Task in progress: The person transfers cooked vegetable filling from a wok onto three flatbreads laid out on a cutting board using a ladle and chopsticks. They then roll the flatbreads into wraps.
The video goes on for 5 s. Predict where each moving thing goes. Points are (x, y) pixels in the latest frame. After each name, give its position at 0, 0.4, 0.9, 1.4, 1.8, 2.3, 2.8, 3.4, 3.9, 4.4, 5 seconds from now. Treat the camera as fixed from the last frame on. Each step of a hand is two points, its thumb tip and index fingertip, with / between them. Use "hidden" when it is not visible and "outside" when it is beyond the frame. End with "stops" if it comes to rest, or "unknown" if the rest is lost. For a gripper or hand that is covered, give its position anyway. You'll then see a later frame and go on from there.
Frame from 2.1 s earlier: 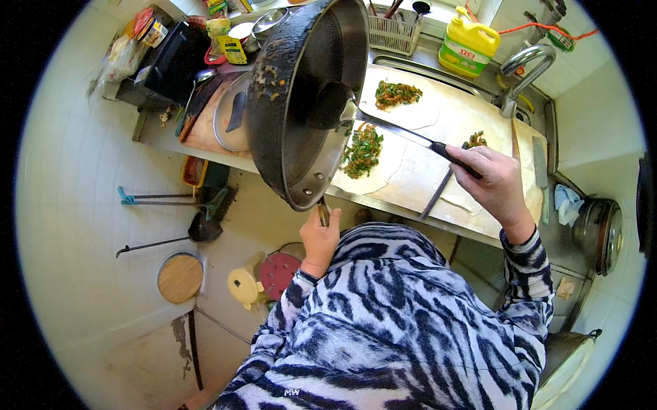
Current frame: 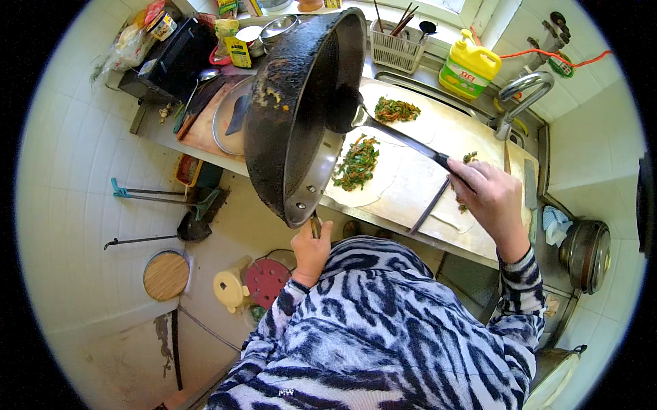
steel wok with long handle: (305, 115) (301, 114) (302, 117) (300, 113) (306, 107) (300, 105) (298, 107) (280, 88) (279, 85) (270, 85) (269, 94)
metal spatula with black handle: (402, 138) (390, 143) (398, 137) (405, 164) (398, 170) (411, 141) (407, 183) (392, 143) (409, 170) (417, 151) (409, 156)
left hand: (329, 222)/(320, 224) (327, 222)/(318, 223) (327, 226)/(318, 227) (328, 224)/(319, 225) (331, 220)/(321, 221) (329, 217)/(320, 220) (326, 218)/(318, 221) (314, 201)/(307, 205) (315, 198)/(306, 202) (322, 199)/(319, 206) (318, 207)/(315, 214)
right hand: (457, 181)/(454, 164) (452, 197)/(454, 179) (457, 181)/(455, 164) (457, 221)/(460, 202) (449, 211)/(449, 194) (458, 197)/(463, 180) (453, 229)/(456, 215) (432, 201)/(436, 184) (451, 227)/(454, 215) (449, 216)/(450, 203) (445, 212)/(448, 197)

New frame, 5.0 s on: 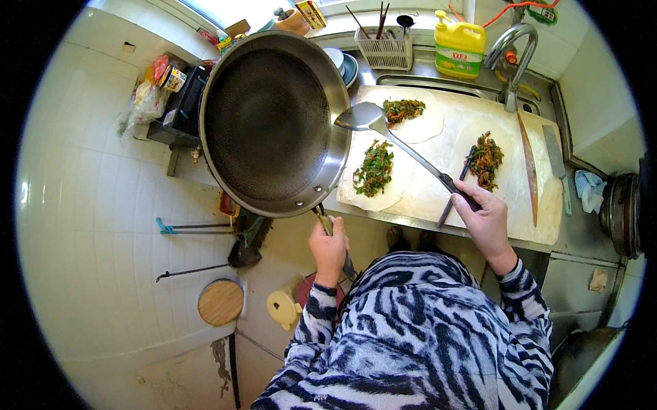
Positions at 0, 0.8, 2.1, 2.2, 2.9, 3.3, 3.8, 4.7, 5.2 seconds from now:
steel wok with long handle: (274, 124) (265, 131) (272, 120) (274, 119) (275, 119) (274, 119) (270, 118) (296, 177) (290, 198)
metal spatula with black handle: (409, 151) (407, 179) (409, 175) (402, 186) (410, 167) (422, 166) (429, 168) (420, 182) (420, 166)
left hand: (339, 216)/(338, 223) (330, 218)/(331, 225) (330, 210)/(330, 218) (331, 210)/(330, 219) (331, 213)/(329, 222) (332, 213)/(331, 219) (329, 220)/(330, 228) (337, 265)/(342, 275) (320, 278)/(320, 287)
right hand: (456, 198)/(458, 183) (467, 228)/(469, 211) (478, 211)/(476, 195) (476, 215)/(473, 200) (478, 201)/(476, 187) (483, 198)/(481, 185) (479, 207)/(480, 195) (466, 216)/(467, 203) (472, 222)/(475, 203)

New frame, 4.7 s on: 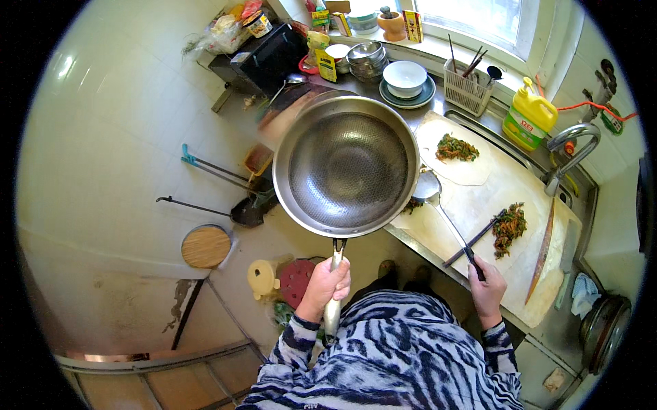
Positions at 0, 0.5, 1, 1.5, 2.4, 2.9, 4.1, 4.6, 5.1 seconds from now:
steel wok with long handle: (346, 166) (320, 185) (333, 195) (343, 195) (349, 196) (347, 196) (323, 188) (331, 186) (415, 240)
metal spatula with black handle: (448, 220) (452, 208) (368, 181) (388, 173) (363, 186) (392, 177) (447, 217) (450, 230) (462, 242)
left hand: (347, 260)/(346, 271) (323, 265)/(319, 274) (318, 271)/(313, 279) (326, 277)/(320, 284) (329, 277)/(322, 286) (328, 281)/(319, 290) (316, 274)/(310, 281) (310, 268)/(304, 273) (318, 286)/(315, 292)
right hand: (474, 267)/(479, 257) (479, 274)/(489, 259) (415, 231)/(417, 214) (427, 225)/(429, 209) (414, 234)/(414, 218) (431, 225)/(435, 208) (464, 270)/(473, 259) (463, 277)/(467, 273) (472, 273)/(482, 264)

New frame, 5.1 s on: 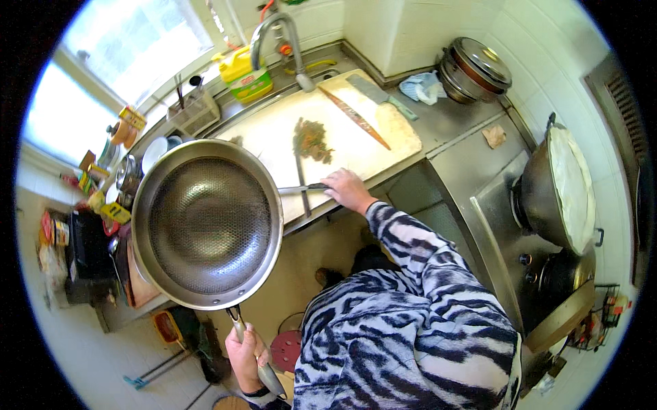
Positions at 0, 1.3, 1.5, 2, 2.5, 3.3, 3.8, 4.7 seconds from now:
steel wok with long handle: (207, 224) (491, 124) (491, 126) (484, 131) stops
metal spatula with black handle: (289, 190) (291, 190) (291, 190) (291, 190) (291, 190) (291, 190) (280, 190) (233, 223)
left hand: (246, 325)/(252, 332) (466, 180)/(458, 186) (467, 181)/(458, 186) (452, 166)/(449, 178) (430, 143)/(429, 139) (322, 217)/(321, 218) (244, 222)/(245, 223) (285, 230)/(282, 228)
right hand: (324, 192)/(322, 180) (459, 223)/(456, 218) (459, 222)/(456, 216) (459, 218)/(454, 212) (461, 218)/(457, 213) (426, 180)/(418, 174) (324, 189)/(318, 175) (282, 240)/(275, 230)

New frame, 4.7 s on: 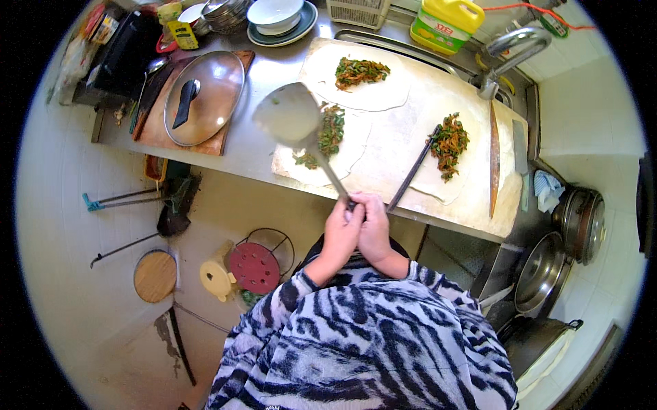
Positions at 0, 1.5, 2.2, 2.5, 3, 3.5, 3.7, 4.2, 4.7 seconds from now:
metal spatula with black handle: (318, 157) (300, 179) (304, 197) (292, 199) (297, 198) (297, 197) (293, 195) (287, 194) (283, 189)
black chopstick: (416, 169) (424, 178) (330, 164) (355, 151) (338, 147) (345, 151) (350, 140) (362, 144) (336, 175)
left hand: (361, 205)/(358, 196) (301, 234)/(306, 234) (298, 247)/(298, 257) (290, 249)/(290, 261) (291, 248)/(288, 261) (288, 248)/(287, 261) (285, 246)/(284, 259) (267, 248)/(260, 244) (264, 241)/(254, 236)
right hand: (350, 211)/(354, 199) (414, 194)/(420, 202) (363, 182)/(365, 180) (372, 165)/(375, 165) (365, 163)/(370, 162) (371, 168)/(374, 166) (376, 162)/(380, 161) (380, 167)/(384, 165) (371, 187)/(374, 183)

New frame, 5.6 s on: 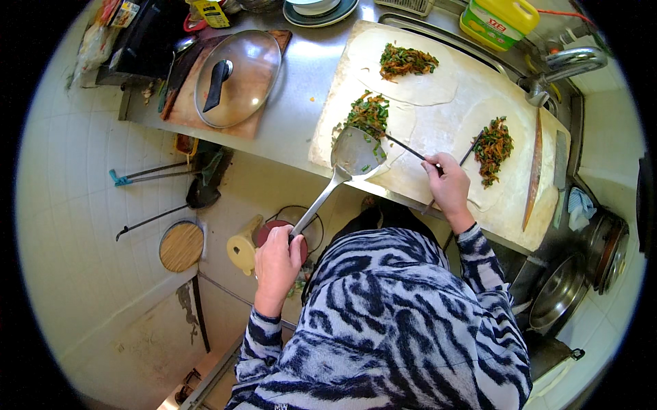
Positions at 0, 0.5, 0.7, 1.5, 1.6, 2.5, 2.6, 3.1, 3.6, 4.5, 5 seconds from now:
metal spatula with black handle: (330, 189) (319, 183) (318, 184) (310, 183) (310, 183) (309, 183) (308, 184) (318, 184) (337, 183) (346, 186) (360, 186)
black chopstick: (407, 149) (391, 159) (407, 146) (411, 159) (408, 152) (414, 157) (414, 153) (471, 175) (473, 189) (473, 200) (479, 199)
left hand: (299, 238)/(292, 230) (294, 233)/(285, 226) (292, 232)/(283, 227) (285, 230)/(278, 224) (285, 230)/(277, 225) (284, 231)/(274, 225) (283, 231)/(274, 226) (292, 233)/(284, 227) (302, 228)/(294, 222) (307, 226)/(299, 218) (319, 225)/(311, 216)
right hand: (425, 164)/(430, 161) (421, 174)/(426, 171) (428, 166)/(433, 163) (429, 173)/(433, 171) (432, 171)/(436, 168) (435, 173)/(440, 170) (439, 173)/(442, 170) (477, 208)/(479, 205) (474, 225)/(477, 221) (480, 244)/(474, 244) (486, 233)/(487, 230)

